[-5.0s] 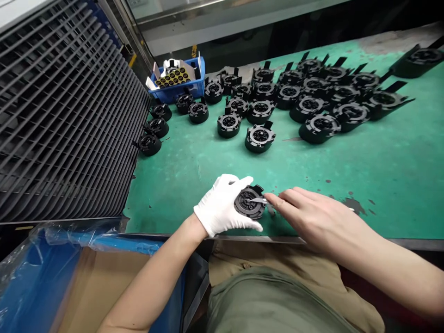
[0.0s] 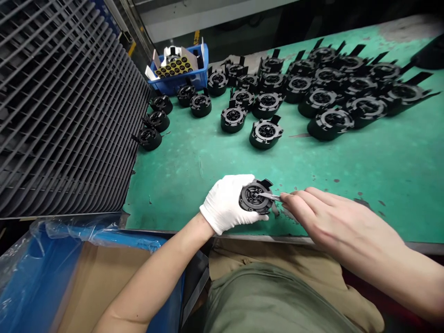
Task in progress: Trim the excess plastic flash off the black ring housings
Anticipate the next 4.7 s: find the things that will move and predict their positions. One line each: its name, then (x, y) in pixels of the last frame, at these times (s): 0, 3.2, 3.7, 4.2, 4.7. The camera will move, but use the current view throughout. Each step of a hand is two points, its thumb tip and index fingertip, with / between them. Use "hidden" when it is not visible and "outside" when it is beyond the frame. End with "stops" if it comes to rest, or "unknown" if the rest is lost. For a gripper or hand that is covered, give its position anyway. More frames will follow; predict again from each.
slim metal trimming knife: (276, 198) (293, 213) (280, 201) (279, 206) (282, 197)
left hand: (272, 222)/(259, 193) (279, 232)/(257, 188) (284, 234)/(262, 189) (278, 231)/(260, 185) (280, 238)/(256, 179)
right hand: (309, 208)/(293, 215) (307, 220)/(303, 216) (292, 208)/(287, 205) (308, 214)/(288, 215) (293, 206)/(287, 205)

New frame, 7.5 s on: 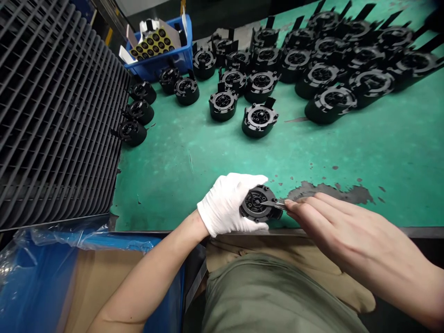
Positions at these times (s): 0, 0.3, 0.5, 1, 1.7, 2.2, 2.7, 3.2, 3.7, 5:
black plastic ring housing: (259, 203) (259, 202) (254, 193) (253, 190) (252, 192) (248, 194) (248, 195) (247, 195) (248, 194) (253, 192)
slim metal trimming knife: (279, 204) (280, 205) (289, 195) (293, 188) (298, 176) (280, 199) (269, 192) (270, 191) hidden (284, 201)
left hand: (273, 233)/(266, 179) (273, 233)/(266, 178) (271, 223)/(256, 167) (266, 219)/(255, 172) (249, 192)/(250, 165) (259, 226)/(251, 171) (255, 221)/(252, 172) (254, 220)/(252, 173) (258, 220)/(251, 172) (268, 222)/(249, 170)
right hand: (303, 216)/(292, 222) (300, 208)/(292, 207) (301, 205)/(295, 199) (299, 197)/(295, 191) (305, 184)/(297, 179) (304, 202)/(273, 191) (313, 209)/(265, 189) (302, 191)/(264, 186) unknown

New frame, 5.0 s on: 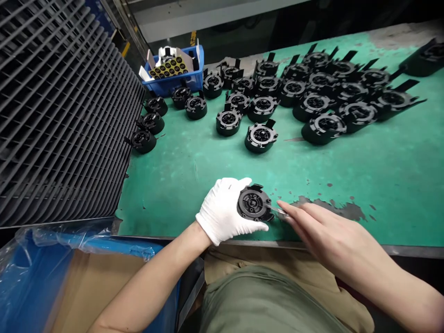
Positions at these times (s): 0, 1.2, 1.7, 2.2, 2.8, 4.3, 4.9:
slim metal trimming knife: (283, 214) (277, 206) (297, 202) (281, 205) (282, 208) (286, 214) (272, 215)
left hand: (267, 234)/(250, 182) (271, 226)/(261, 202) (266, 233)/(246, 170) (266, 231)/(260, 193) (266, 234)/(252, 188) (277, 234)/(248, 194) (274, 229)/(252, 195)
right hand: (294, 222)/(278, 206) (304, 215)/(278, 207) (299, 210)/(286, 196) (287, 212)/(280, 205) (290, 216)/(278, 202) (291, 221)/(277, 202) (284, 233)/(268, 216)

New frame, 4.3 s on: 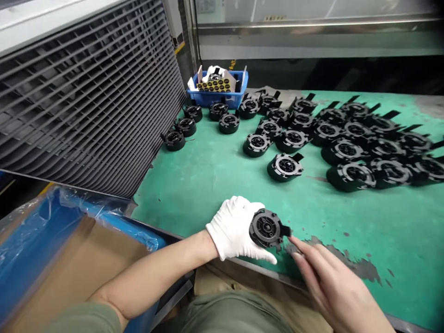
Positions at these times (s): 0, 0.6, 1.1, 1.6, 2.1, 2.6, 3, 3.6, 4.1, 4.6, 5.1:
slim metal trimming knife: (294, 249) (279, 245) (280, 245) (281, 245) (282, 244) (297, 240) (292, 242) (290, 239) (307, 231) (280, 242) (277, 243)
left hand: (279, 266)/(257, 217) (277, 260)/(262, 220) (277, 254)/(262, 224) (276, 253)/(261, 222) (273, 250)/(262, 218) (268, 266)/(274, 210) (264, 257)/(276, 213) (265, 257)/(274, 216) (274, 262)/(258, 210) (277, 267)/(257, 220) (275, 259)/(260, 221)
right hand: (298, 258)/(287, 234) (288, 267)/(275, 245) unknown

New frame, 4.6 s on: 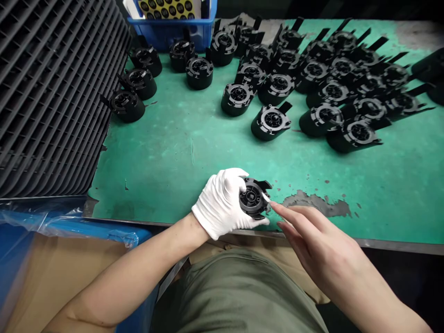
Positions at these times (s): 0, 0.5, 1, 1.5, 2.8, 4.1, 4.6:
slim metal trimming knife: (271, 203) (268, 205) (268, 203) (286, 201) (273, 194) stops
left hand: (268, 225)/(246, 186) (266, 219)/(249, 186) (268, 217)/(247, 184) (253, 210)/(254, 173) (258, 222)/(266, 176) (251, 214)/(272, 178) (251, 214)/(270, 178)
right hand: (285, 225)/(267, 199) (291, 227)/(265, 201) (294, 225)/(266, 201) (306, 213)/(288, 197) (293, 187)/(264, 187) (300, 194)/(264, 187) (306, 186)/(260, 189)

